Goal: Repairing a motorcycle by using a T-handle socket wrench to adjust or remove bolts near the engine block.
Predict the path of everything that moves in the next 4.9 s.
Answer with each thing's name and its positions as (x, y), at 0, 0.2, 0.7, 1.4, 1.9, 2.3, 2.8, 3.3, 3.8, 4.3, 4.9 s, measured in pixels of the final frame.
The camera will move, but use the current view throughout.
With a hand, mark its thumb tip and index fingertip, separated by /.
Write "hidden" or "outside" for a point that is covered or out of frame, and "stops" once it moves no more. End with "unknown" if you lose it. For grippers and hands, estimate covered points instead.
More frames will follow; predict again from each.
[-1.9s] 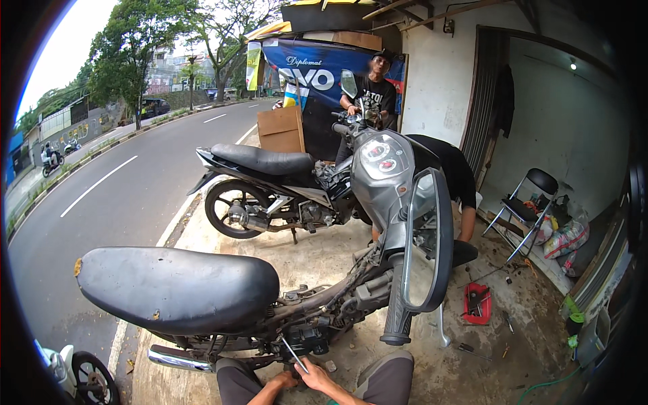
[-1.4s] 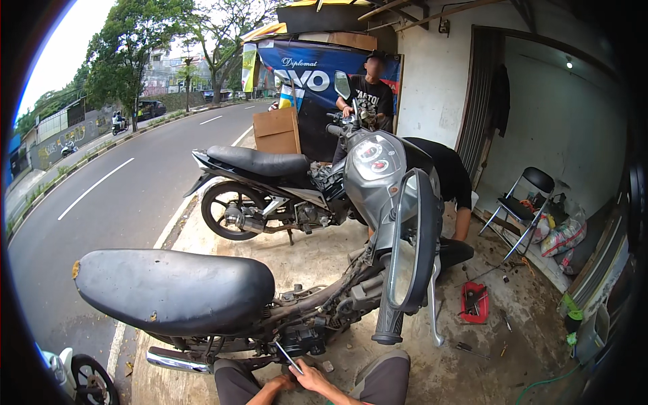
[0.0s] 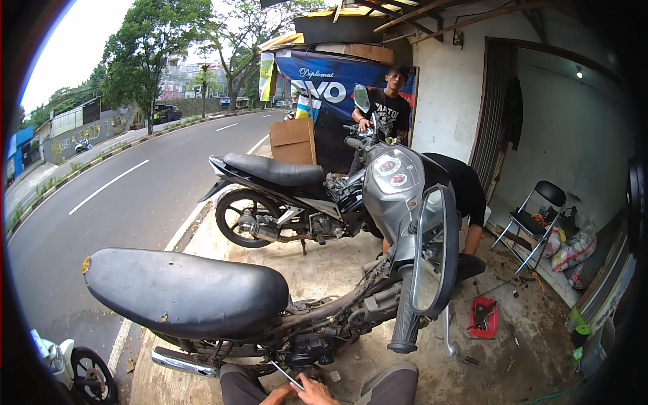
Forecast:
silver T-handle socket wrench: (289, 377) (291, 373) (310, 361) (319, 357) (341, 345) (325, 356) (315, 359) (326, 356) (322, 356) (312, 356) (319, 353)
left hand: (300, 387)/(294, 381) (303, 390)/(296, 383) outside/(325, 404) (278, 346)/(298, 344) (343, 366)/(341, 352) (327, 374)/(323, 373) (324, 373)/(317, 361) (302, 375)/(297, 367) (315, 392)/(305, 382) (312, 395)/(303, 387) (309, 395)/(304, 387)
right hand: (292, 384)/(300, 373) (296, 381)/(303, 371) (309, 371)/(315, 365) (318, 366)/(318, 368) (338, 362)/(338, 353) (315, 351)/(318, 342) (324, 390)/(323, 388) (323, 366)/(324, 366) (319, 365)/(321, 368) (311, 364)/(316, 367) (317, 363)/(320, 365)

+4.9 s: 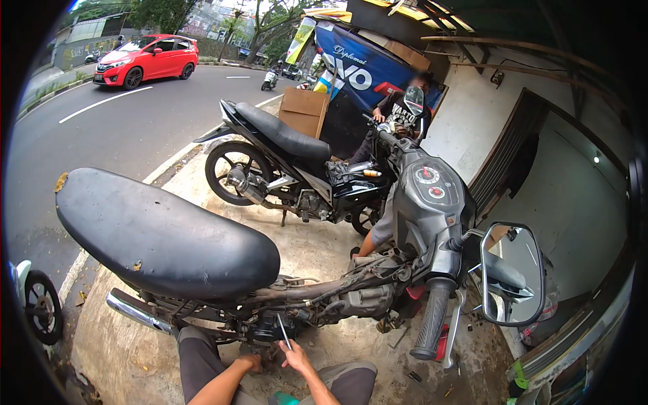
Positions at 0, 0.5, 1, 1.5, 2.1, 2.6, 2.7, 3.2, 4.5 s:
silver T-handle socket wrench: (285, 332) (286, 324) (289, 331) (294, 329) (288, 333) (281, 331) (282, 331) (267, 326) (245, 345)
right hand: (281, 342)/(282, 344) (283, 337)/(284, 339) (286, 341)/(284, 342) (293, 338)/(289, 342) (284, 343)/(283, 343) (275, 339)/(277, 343) (278, 341)/(279, 345) (266, 336)/(270, 338) (250, 354)/(254, 350)

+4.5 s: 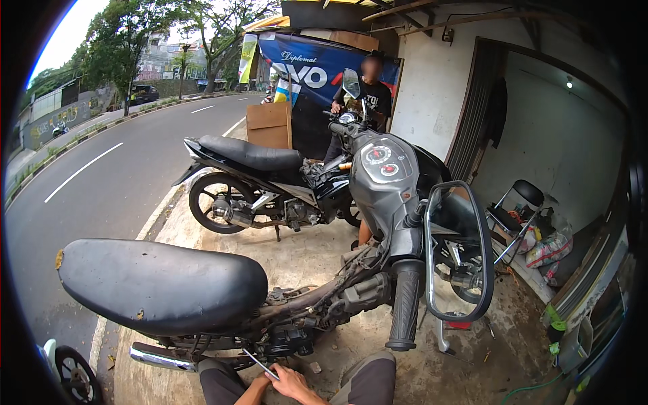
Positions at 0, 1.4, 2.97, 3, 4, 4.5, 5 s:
silver T-handle socket wrench: (262, 366) (297, 347) (298, 335) (298, 336) (305, 332) (301, 343) (302, 340)
left hand: (284, 383)/(283, 378) (283, 385)/(281, 379) (292, 393)/(297, 378) (291, 393)/(296, 378) (294, 388)/(295, 382) (290, 391)/(288, 388) (291, 383)/(290, 376)
right hand: (268, 372)/(273, 368) (284, 358)/(290, 358) (298, 346)/(302, 351) (297, 345)/(300, 350) (302, 345)/(304, 348) (296, 354)/(298, 355) (299, 353)/(300, 354)

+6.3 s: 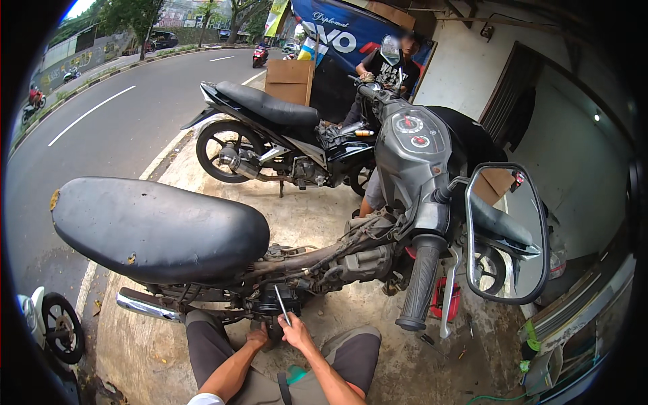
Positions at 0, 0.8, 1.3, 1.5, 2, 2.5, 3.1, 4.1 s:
silver T-handle socket wrench: (282, 306) (289, 309) (284, 308) (287, 308) (291, 308) (290, 309) (291, 303) (241, 319)
left hand: (267, 339)/(261, 322) (268, 343)/(264, 339) (267, 343)/(264, 339) (269, 343)/(265, 340) (273, 340)/(270, 338) (275, 343)/(274, 331) (273, 340)/(271, 323) (276, 336)/(278, 332)
right hand: (281, 317)/(282, 319) (284, 320)/(285, 321) (278, 320)/(280, 321) (281, 322)/(281, 323) (284, 322)/(285, 322) (282, 325)/(282, 323) (286, 314)/(285, 317) (253, 327)/(259, 327)

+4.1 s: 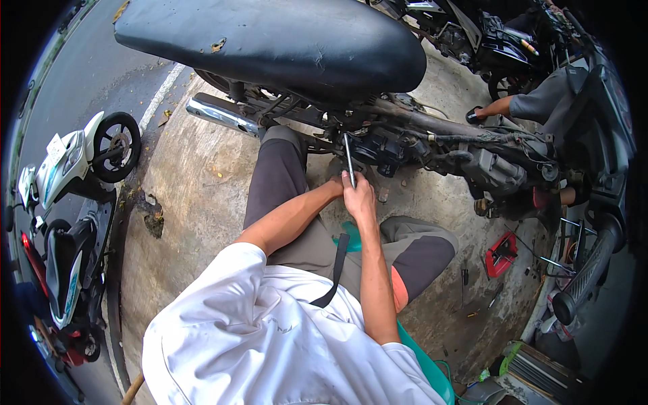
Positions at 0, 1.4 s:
silver T-handle socket wrench: (349, 161) (407, 206)
left hand: (364, 194)/(367, 191) (376, 205)/(374, 191)
right hand: (358, 176)/(362, 179) (393, 209)/(388, 205)

